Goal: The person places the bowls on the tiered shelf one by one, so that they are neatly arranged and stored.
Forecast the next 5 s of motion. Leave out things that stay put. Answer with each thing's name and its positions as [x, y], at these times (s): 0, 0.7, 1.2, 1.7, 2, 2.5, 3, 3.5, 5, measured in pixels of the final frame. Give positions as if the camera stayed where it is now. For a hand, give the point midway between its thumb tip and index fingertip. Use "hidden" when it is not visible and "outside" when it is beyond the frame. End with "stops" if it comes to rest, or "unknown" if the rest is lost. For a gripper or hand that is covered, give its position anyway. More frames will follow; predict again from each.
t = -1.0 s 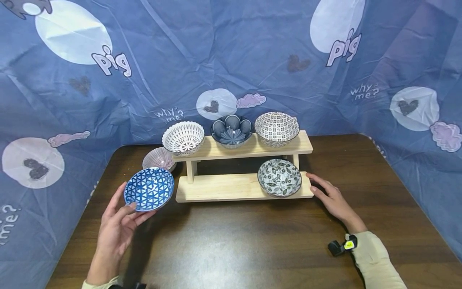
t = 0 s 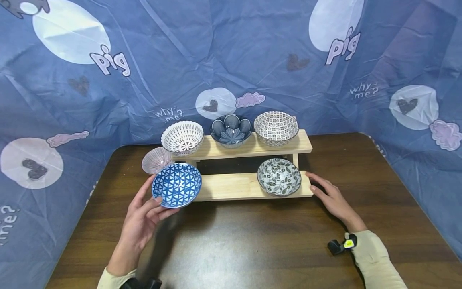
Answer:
blue bowl with white triangle pattern: [177, 185] [201, 182] [211, 181] [221, 182] [226, 182] [230, 180] stops
left hand: [160, 183] [184, 180] [195, 179] [203, 180] [208, 180] [213, 179] [214, 178] [215, 177] [156, 184]

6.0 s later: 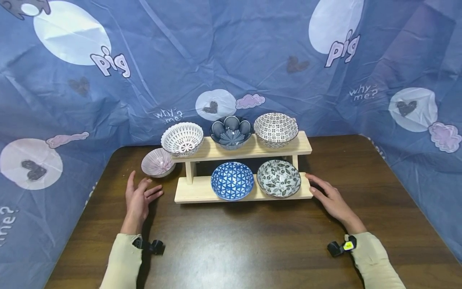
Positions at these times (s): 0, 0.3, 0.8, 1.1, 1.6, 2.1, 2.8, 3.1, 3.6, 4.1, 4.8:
pink striped bowl: [158, 163] [158, 163] [158, 163] [158, 162] [158, 163] [157, 165] [151, 169] [148, 171] [148, 176] [151, 181] [164, 188]
left hand: [144, 174] [145, 170] [149, 167] [149, 166] [149, 166] [148, 169] [140, 172] [138, 173] [137, 178] [138, 182] [149, 188]

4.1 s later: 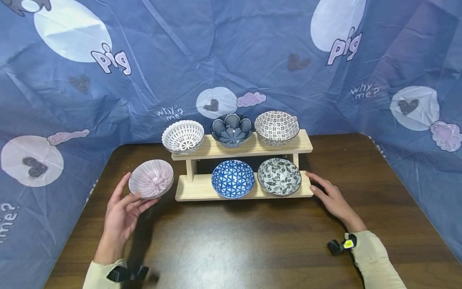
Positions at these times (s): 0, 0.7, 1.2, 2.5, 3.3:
pink striped bowl: [152, 179] [164, 185] [172, 185] [188, 182] [188, 182]
left hand: [138, 180] [150, 186] [157, 186] [174, 182] [175, 181]

